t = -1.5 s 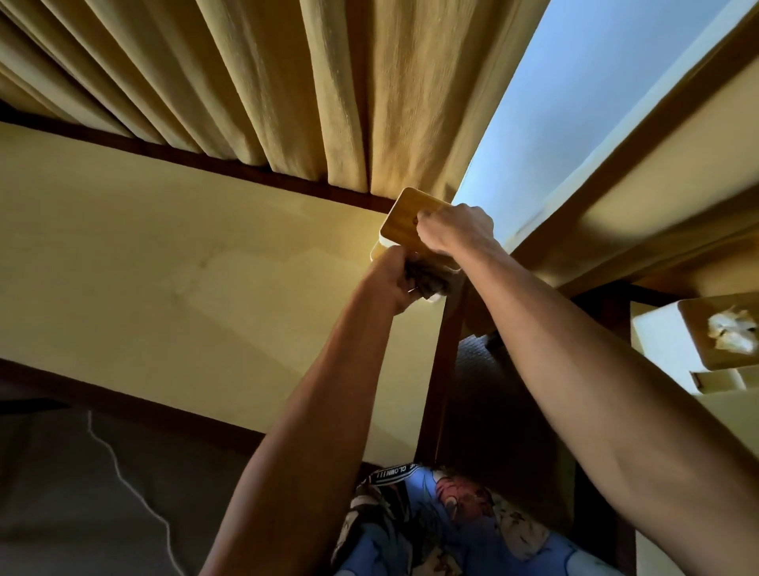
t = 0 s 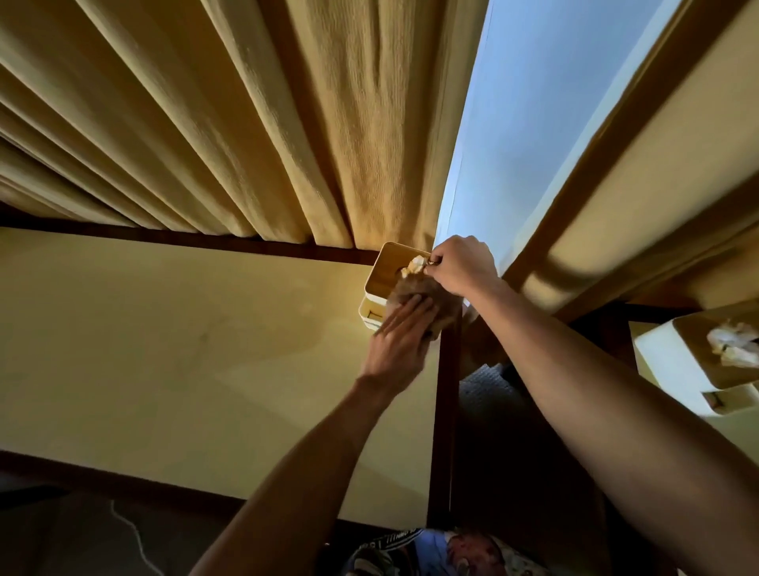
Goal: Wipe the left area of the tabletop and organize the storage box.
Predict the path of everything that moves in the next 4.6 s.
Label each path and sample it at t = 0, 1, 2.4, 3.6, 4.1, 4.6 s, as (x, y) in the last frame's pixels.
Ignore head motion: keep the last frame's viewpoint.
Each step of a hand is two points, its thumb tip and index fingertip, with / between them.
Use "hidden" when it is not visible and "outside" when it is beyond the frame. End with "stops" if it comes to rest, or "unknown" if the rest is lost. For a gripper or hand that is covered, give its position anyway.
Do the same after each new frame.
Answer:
white tissue box with wooden lid: (394, 279) (403, 291) (407, 295) (417, 295) stops
brown cleaning cloth: (425, 299) (381, 278) (440, 282) (380, 249) (414, 278) (452, 312)
left hand: (425, 332)/(432, 305) (360, 271)/(366, 271) (405, 288)/(406, 271) (417, 320)/(401, 277) stops
right hand: (425, 265)/(433, 268) (422, 277)/(423, 278) (453, 329)/(442, 295) (362, 227)/(377, 252) (374, 229)/(380, 242) (454, 276)/(439, 285)

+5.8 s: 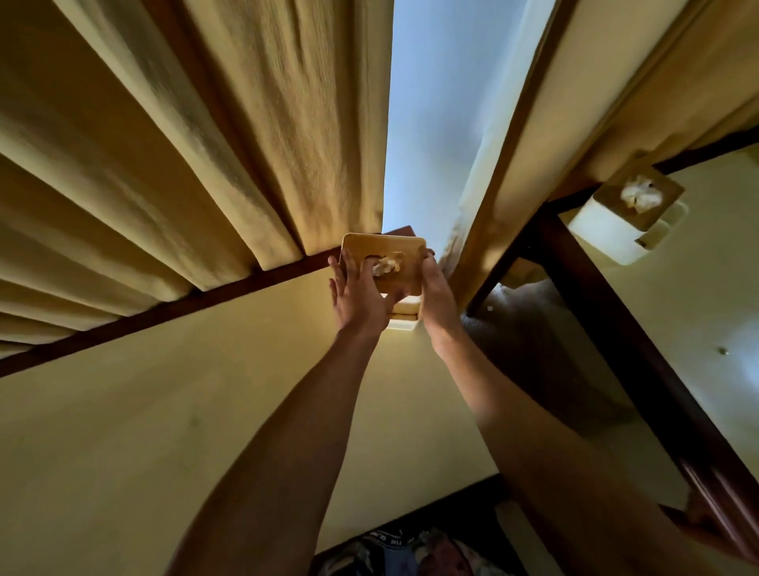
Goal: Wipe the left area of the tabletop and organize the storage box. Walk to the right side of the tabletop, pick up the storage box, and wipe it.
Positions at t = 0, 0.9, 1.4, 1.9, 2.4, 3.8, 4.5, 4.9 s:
white tissue box with wooden lid: (387, 273) (387, 281) (339, 250) (312, 240) (296, 227) (386, 281) (324, 409) hidden
brown cleaning cloth: (427, 259) (421, 311) (432, 286) (343, 319) (348, 300) (454, 344) outside outside
left hand: (404, 288)/(375, 261) (389, 302)/(385, 267) (348, 268)/(332, 234) (337, 262)/(318, 230) (322, 251)/(303, 221) (397, 298)/(394, 253) outside outside
right hand: (428, 254)/(406, 251) (426, 307)/(426, 289) (425, 311)/(422, 283) (315, 354)/(328, 322) (328, 322)/(327, 298) (473, 326)/(473, 319) outside outside

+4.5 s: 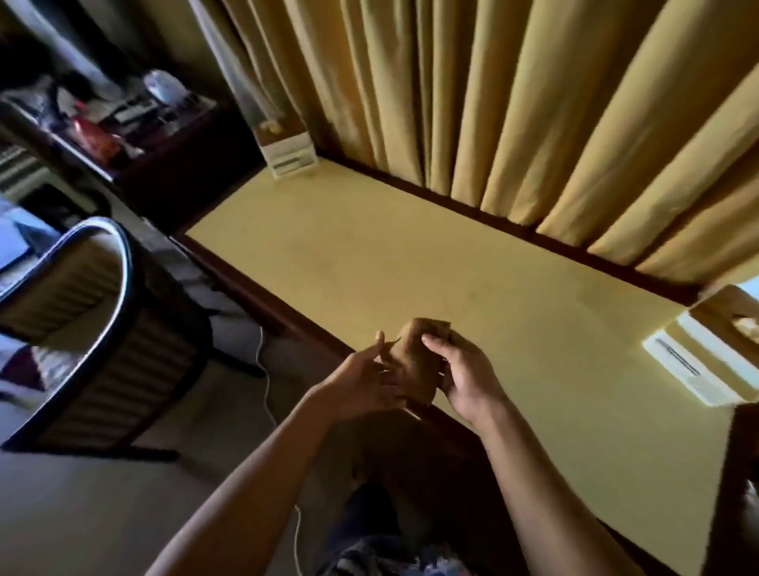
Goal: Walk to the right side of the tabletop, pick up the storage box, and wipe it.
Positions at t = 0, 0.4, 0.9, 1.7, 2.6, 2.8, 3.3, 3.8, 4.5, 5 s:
white tissue box with wooden lid: (286, 146) (286, 146) (286, 146) (286, 146) (292, 142) (289, 141) (288, 140) (282, 135) stops
brown cleaning cloth: (415, 356) (291, 312) (230, 222) (275, 170) (276, 150) (315, 144) (294, 145) (290, 120) (299, 134) (268, 121)
left hand: (389, 331)/(406, 362) (273, 311)/(278, 292) (225, 230)/(236, 204) (279, 140)/(291, 125) (273, 150)/(284, 110) (273, 150)/(284, 108) (273, 149)/(283, 107) stops
right hand: (423, 340)/(418, 332) (301, 294)/(299, 296) (226, 226)/(234, 215) (271, 173)/(277, 159) (260, 135)/(276, 152) (305, 126)/(321, 149) (285, 134)/(295, 146) (292, 122)/(302, 130) (306, 117)/(304, 132) (271, 114)/(270, 122)

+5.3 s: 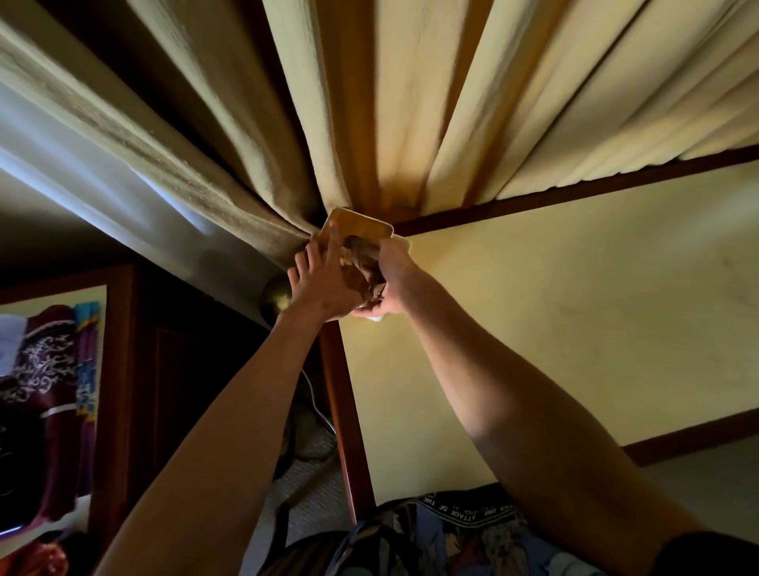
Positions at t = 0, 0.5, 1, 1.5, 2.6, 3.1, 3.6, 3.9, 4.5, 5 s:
white tissue box with wooden lid: (361, 251) (361, 254) (361, 256) (342, 267) (346, 266) (348, 271) (346, 268) stops
brown cleaning cloth: (366, 266) (370, 285) (378, 290) (379, 287) (325, 315) (349, 330) (312, 310) (284, 296) (345, 204) (298, 318)
left hand: (364, 291)/(330, 222) (366, 289)/(332, 223) (365, 290)/(331, 223) (337, 279)/(330, 271) (353, 317)/(336, 313) (384, 307)/(344, 307) (336, 304)/(315, 291) (298, 291)/(290, 271) (330, 208)/(346, 230) (331, 308)/(308, 292)
right hand: (368, 244)/(357, 264) (372, 251)/(354, 267) (368, 270)/(357, 275) (375, 268)/(362, 270) (341, 305)/(348, 266) (339, 303)/(347, 266) (343, 302)/(343, 269) (345, 300)/(343, 269) (337, 308)/(339, 269) (337, 307)/(343, 271)

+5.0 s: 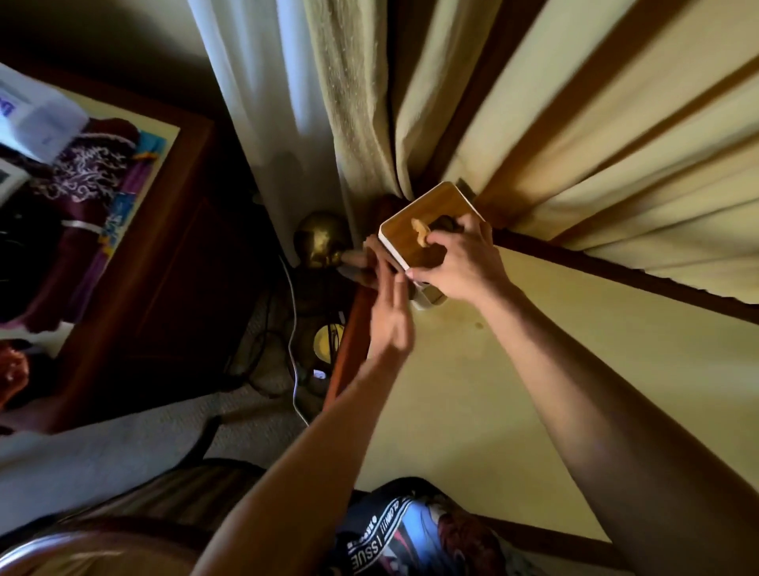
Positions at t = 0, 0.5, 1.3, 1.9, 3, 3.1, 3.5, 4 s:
white tissue box with wooden lid: (432, 238) (434, 243) (472, 279) (462, 253) (465, 257) (466, 258) (468, 261) (445, 232)
brown cleaning cloth: (362, 264) (402, 302) (533, 262) (490, 287) (488, 304) (470, 302) (529, 295) (496, 306)
left hand: (400, 272)/(382, 245) (423, 313)/(417, 287) (551, 222)/(538, 210) (457, 276)/(426, 197) (458, 277)/(428, 193) (459, 280)/(428, 195) (466, 284)/(445, 190) (449, 259)/(422, 152)
right hand: (403, 274)/(423, 243) (405, 274)/(425, 246) (532, 251)/(523, 229) (508, 235)/(477, 252) (510, 272)/(493, 266) (492, 289)/(482, 284) (550, 277)/(527, 277) (450, 327)/(464, 291)

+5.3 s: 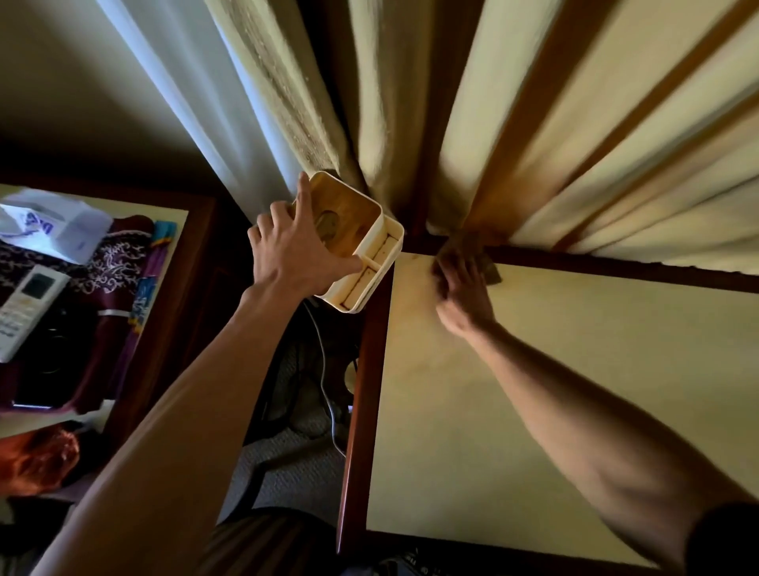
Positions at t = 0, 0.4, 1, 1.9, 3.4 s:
white tissue box with wooden lid: (343, 238) (358, 239) (400, 253) (423, 261) (423, 261)
brown cleaning cloth: (466, 264) (378, 355) (412, 342) (580, 371) outside
left hand: (363, 262)/(300, 172) (375, 264)/(319, 173) (422, 283)/(373, 189) (543, 320)/(533, 264) outside
right hand: (438, 282)/(440, 259) (372, 394)/(359, 369) (412, 381)/(396, 358) (601, 371)/(584, 348) outside

